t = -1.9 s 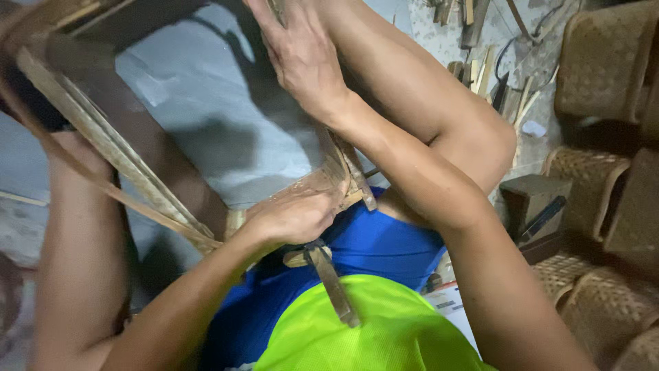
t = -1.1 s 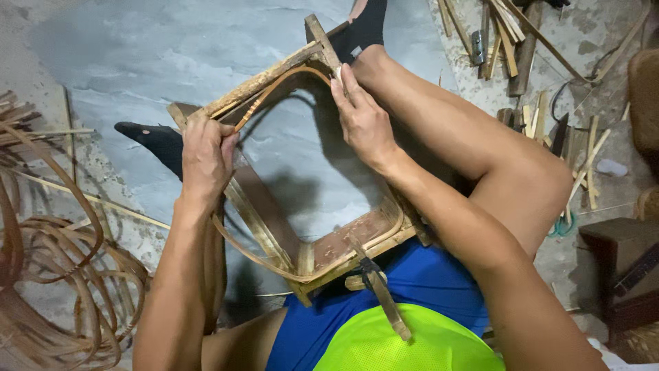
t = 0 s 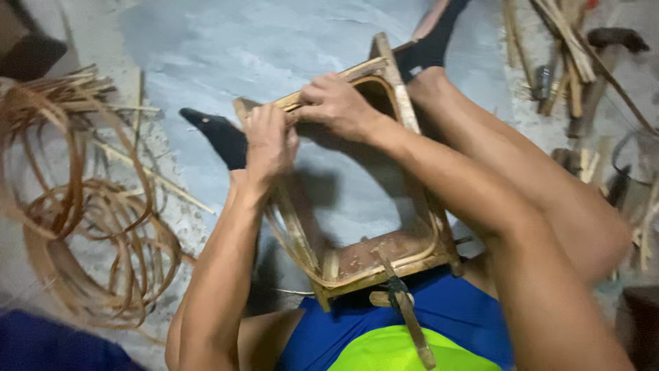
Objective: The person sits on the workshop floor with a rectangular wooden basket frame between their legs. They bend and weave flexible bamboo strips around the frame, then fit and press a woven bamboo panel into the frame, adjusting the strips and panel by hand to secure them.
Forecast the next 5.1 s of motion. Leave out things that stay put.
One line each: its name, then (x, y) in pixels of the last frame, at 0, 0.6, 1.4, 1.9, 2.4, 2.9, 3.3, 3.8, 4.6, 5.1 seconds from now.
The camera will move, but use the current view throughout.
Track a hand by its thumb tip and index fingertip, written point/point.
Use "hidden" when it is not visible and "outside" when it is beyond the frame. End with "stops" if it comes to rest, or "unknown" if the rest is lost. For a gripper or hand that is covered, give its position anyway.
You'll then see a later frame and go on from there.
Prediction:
rectangular wooden frame mold: (348, 173) (342, 169) (352, 155) (351, 154) (356, 164) (354, 177) (358, 175) (359, 173) (348, 176) (358, 183)
bent bamboo hoop: (348, 180) (342, 175) (353, 151) (353, 148) (356, 164) (353, 176) (357, 170) (358, 171) (349, 175) (358, 177)
left hand: (293, 129)/(289, 119) (282, 201)/(276, 207) (308, 177)/(297, 183) (313, 178)/(272, 164) (303, 179)/(270, 165) (308, 187)/(274, 166) (305, 187)/(282, 154) (308, 186)/(289, 153) (304, 190)/(287, 161) (269, 152)/(238, 123)
right hand: (304, 119)/(294, 115) (311, 119)/(293, 110) (342, 279)/(341, 268) (342, 277)/(341, 266) (292, 158)/(293, 155) (267, 93)/(273, 94) (265, 73)/(276, 77) (295, 59)/(313, 65) (350, 34)/(356, 41) (238, 93)/(254, 80)

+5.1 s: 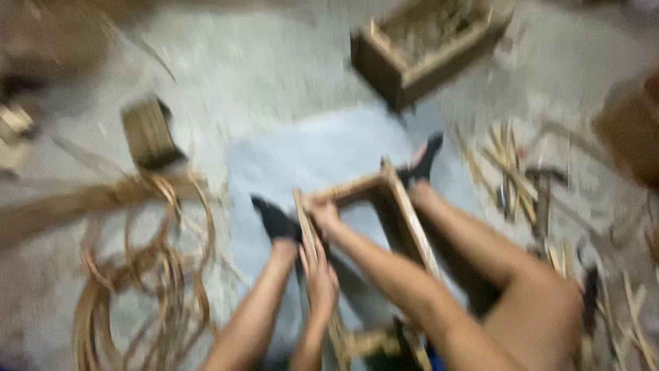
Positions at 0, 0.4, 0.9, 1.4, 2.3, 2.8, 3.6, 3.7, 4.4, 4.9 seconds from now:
rectangular wooden frame mold: (371, 266) (373, 247) (366, 245) (362, 245) (360, 251) (360, 248) (354, 238) (338, 215) (357, 239) (361, 243)
bent bamboo hoop: (371, 263) (373, 245) (366, 246) (363, 246) (359, 247) (360, 246) (355, 246) (356, 248) (358, 256) (361, 257)
wooden clamp with black binding: (410, 345) hidden hidden hidden (542, 217) (545, 249) (554, 242) stops
left hand: (309, 235)/(292, 215) (256, 196)/(262, 192) (259, 196)/(261, 198) (283, 211)/(278, 210) (320, 249)/(302, 234) (319, 242)/(304, 228) (271, 201)/(261, 204) (273, 203)/(264, 207) (267, 189)/(254, 192) (261, 188)/(254, 197)
right hand: (297, 196)/(307, 191) (299, 197)/(300, 199) (399, 226)/(404, 194) (406, 229)/(403, 205) (543, 236)/(551, 212) (469, 217)/(479, 186) (443, 135)/(401, 140) (443, 134)/(405, 139) (431, 138)/(410, 144) (402, 189)/(411, 172)

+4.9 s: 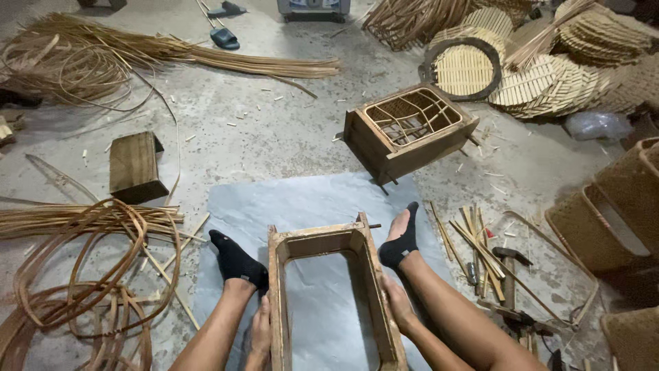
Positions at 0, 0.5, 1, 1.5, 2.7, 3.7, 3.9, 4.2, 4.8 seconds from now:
rectangular wooden frame mold: (329, 304) (330, 299) (344, 300) (352, 301) (331, 303) (339, 298) (335, 300) (335, 299) (328, 305)
darker bent bamboo hoop: (98, 268) (98, 268) (98, 268) (107, 260) (283, 257) (88, 264) stops
pale bent bamboo hoop: hidden hidden hidden hidden hidden (53, 355) (56, 359) (16, 361) outside
left hand: (235, 232)/(224, 240) (288, 297)/(274, 272) (213, 264)/(212, 264) (111, 285)/(110, 281) (216, 348)/(222, 337) outside outside outside outside
right hand: (376, 251)/(386, 236) (365, 280)/(371, 252) (373, 285)/(377, 259) (381, 288)/(385, 265) (364, 293)/(357, 289) (396, 291)/(394, 287) (393, 293)/(389, 287) (393, 292)/(391, 287) (385, 290)/(385, 283)

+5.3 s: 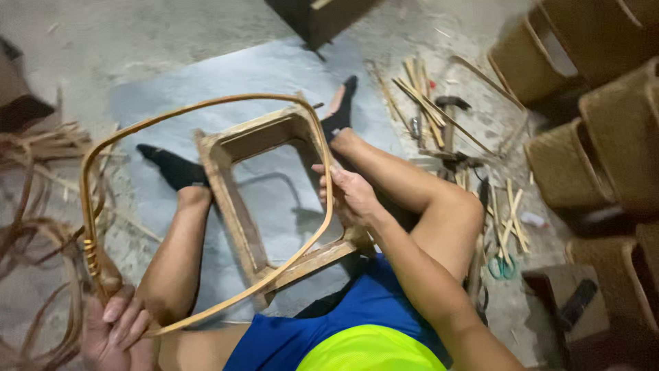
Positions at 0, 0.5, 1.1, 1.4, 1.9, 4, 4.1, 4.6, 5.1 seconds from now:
rectangular wooden frame mold: (283, 196) (283, 196) (272, 195) (278, 197) (280, 196) (275, 209) (273, 209) (283, 209) (286, 213)
wooden clamp with black binding: (458, 160) (458, 160) (438, 168) (439, 162) (444, 172) (324, 263) stops
pale bent bamboo hoop: (206, 211) (260, 170) (283, 187) (293, 184) (288, 190) (258, 220) (256, 209) (289, 214) (291, 215)
left hand: (92, 299)/(112, 275) (268, 266)/(274, 249) (300, 276)/(307, 261) (301, 279)/(310, 261) (311, 270)/(315, 261) (350, 286)/(352, 285) (351, 267)/(357, 262) (233, 180)/(232, 174) (238, 176)/(235, 174)
right hand: (336, 168)/(320, 168) (316, 262)/(310, 253) (426, 171)/(417, 158) (429, 169)/(422, 158) (452, 177)/(468, 151) (312, 185)/(304, 170) (315, 182)/(306, 164) (326, 178)/(319, 155) (312, 165)/(304, 145)

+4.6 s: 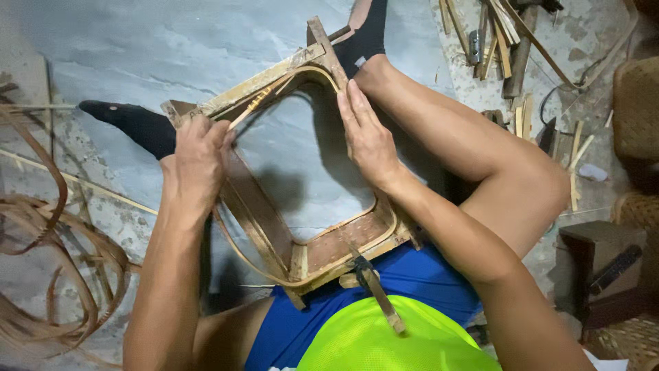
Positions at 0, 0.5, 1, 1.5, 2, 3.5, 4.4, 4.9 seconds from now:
rectangular wooden frame mold: (295, 168) (299, 171) (297, 166) (298, 164) (301, 157) (297, 154) (281, 160) (282, 161)
bent bamboo hoop: (304, 167) (303, 168) (295, 166) (298, 164) (293, 157) hidden (292, 166) (295, 161)
pale bent bamboo hoop: (304, 177) (306, 176) (301, 170) (298, 164) (299, 158) (296, 153) (283, 156) (282, 157)
left hand: (226, 134)/(223, 126) (231, 122)/(226, 118) (220, 174)/(209, 168) (252, 198)/(243, 212) (265, 185)/(258, 194) (265, 184)/(243, 169) (260, 198)/(208, 187) (240, 197)/(197, 180)
right hand: (350, 123)/(341, 92) (332, 109)/(322, 81) (254, 105)/(240, 107) (246, 98)/(230, 97) (243, 88)/(222, 87) (167, 96)/(184, 102) (397, 170)/(397, 154) (382, 206)/(390, 173)

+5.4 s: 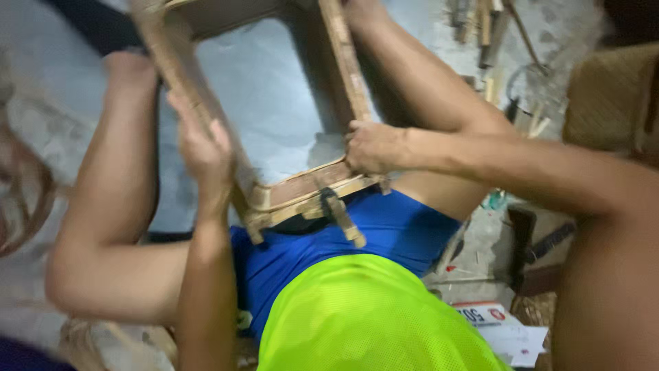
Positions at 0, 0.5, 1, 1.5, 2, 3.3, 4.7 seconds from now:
rectangular wooden frame mold: (266, 98) (276, 89) (269, 92) (281, 85) (276, 97) (269, 94) (283, 66)
pale bent bamboo hoop: (266, 93) (274, 82) (269, 92) (281, 85) (276, 94) (269, 92) (283, 66)
left hand: (215, 122)/(166, 94) (219, 114)/(171, 81) (217, 111)/(166, 81) outside outside (216, 108)/(174, 87) (197, 59)/(162, 36)
right hand: (374, 180)/(362, 169) (366, 162)/(367, 161) (347, 130)/(372, 88) outside/(319, 4) (314, 28)/(325, 28) (397, 38)/outside outside

